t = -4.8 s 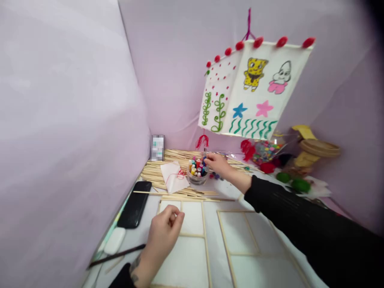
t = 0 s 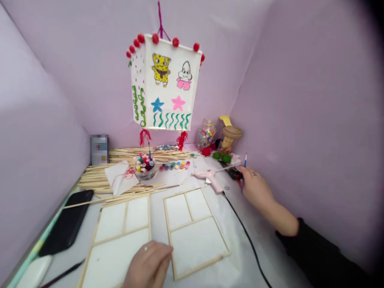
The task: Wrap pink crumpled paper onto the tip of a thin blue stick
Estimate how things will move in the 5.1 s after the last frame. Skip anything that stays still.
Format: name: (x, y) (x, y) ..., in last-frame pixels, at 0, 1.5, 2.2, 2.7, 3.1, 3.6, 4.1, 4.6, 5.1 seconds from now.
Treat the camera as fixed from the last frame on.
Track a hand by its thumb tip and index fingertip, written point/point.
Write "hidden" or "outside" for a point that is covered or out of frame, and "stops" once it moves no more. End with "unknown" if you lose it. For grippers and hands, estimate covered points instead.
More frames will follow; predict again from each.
thin blue paintbrush: (244, 172) (192, 222) (186, 230) (186, 226) (183, 225) (188, 227) (182, 223) (182, 229) (184, 228)
crumpled pink and white tissue: (235, 159) (203, 201) (191, 211) (182, 213) (182, 221) (192, 211) (183, 210) (184, 224) (177, 218)
right hand: (245, 181)/(238, 170) (214, 198)/(218, 199) (202, 209)/(204, 209) (196, 214)/(203, 219) (192, 220)/(187, 209) (194, 208)/(191, 201) (191, 211)/(187, 214) (185, 223)/(185, 222) (186, 217)/(183, 224)

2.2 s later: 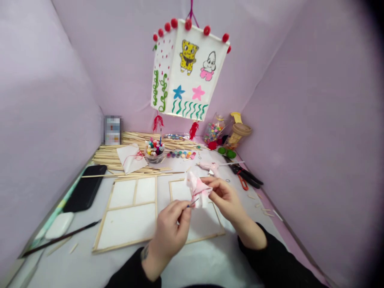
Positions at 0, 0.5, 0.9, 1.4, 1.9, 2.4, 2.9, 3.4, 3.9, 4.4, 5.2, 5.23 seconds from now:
crumpled pink and white tissue: (197, 189) (190, 189) (190, 195) (199, 189) (190, 188) (192, 197) (185, 194) (190, 199) (188, 197) (202, 182) stops
left hand: (187, 213)/(195, 208) (190, 203)/(195, 213) (189, 203)/(189, 218) (189, 207)/(193, 216) (186, 203)/(192, 211) (189, 205)/(192, 217) (190, 205)/(192, 213) (192, 206)/(194, 214) (189, 204)/(192, 214) (190, 207)/(192, 212) (190, 209)/(194, 216) (190, 209)/(194, 216)
right hand: (208, 188)/(208, 190) (202, 192)/(206, 198) (199, 196)/(193, 188) (201, 186)/(198, 182) (198, 189)/(192, 192) (193, 196)/(191, 197) (193, 193)/(188, 200) (196, 193)/(191, 191) (194, 197)/(187, 203) (201, 182)/(198, 184) (205, 185)/(201, 185) (205, 186)/(200, 185)

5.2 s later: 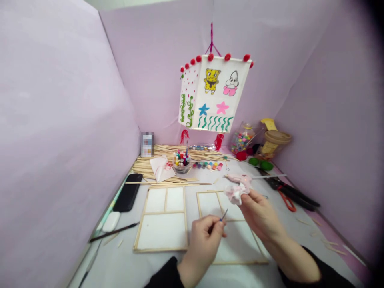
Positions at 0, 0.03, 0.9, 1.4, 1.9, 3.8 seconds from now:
thin blue paintbrush: (223, 218) (222, 217) hidden hidden (215, 208) (280, 234)
crumpled pink and white tissue: (236, 193) (236, 193) (225, 216) (230, 209) hidden (290, 170)
left hand: (222, 222)/(226, 231) (222, 222)/(226, 231) (223, 224)/(228, 239) (224, 222)/(228, 237) (218, 210)/(221, 220) unknown
right hand: (237, 197)/(233, 197) (237, 198)/(232, 198) (235, 216)/(225, 214) (236, 209)/(228, 207) (319, 165)/(279, 165) (268, 223)/(258, 217)

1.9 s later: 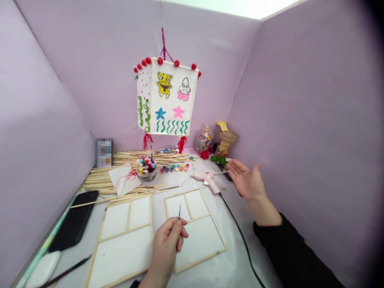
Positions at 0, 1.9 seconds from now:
thin blue paintbrush: (179, 215) (231, 226)
right hand: (254, 160)/(231, 162) (222, 219)/(215, 214)

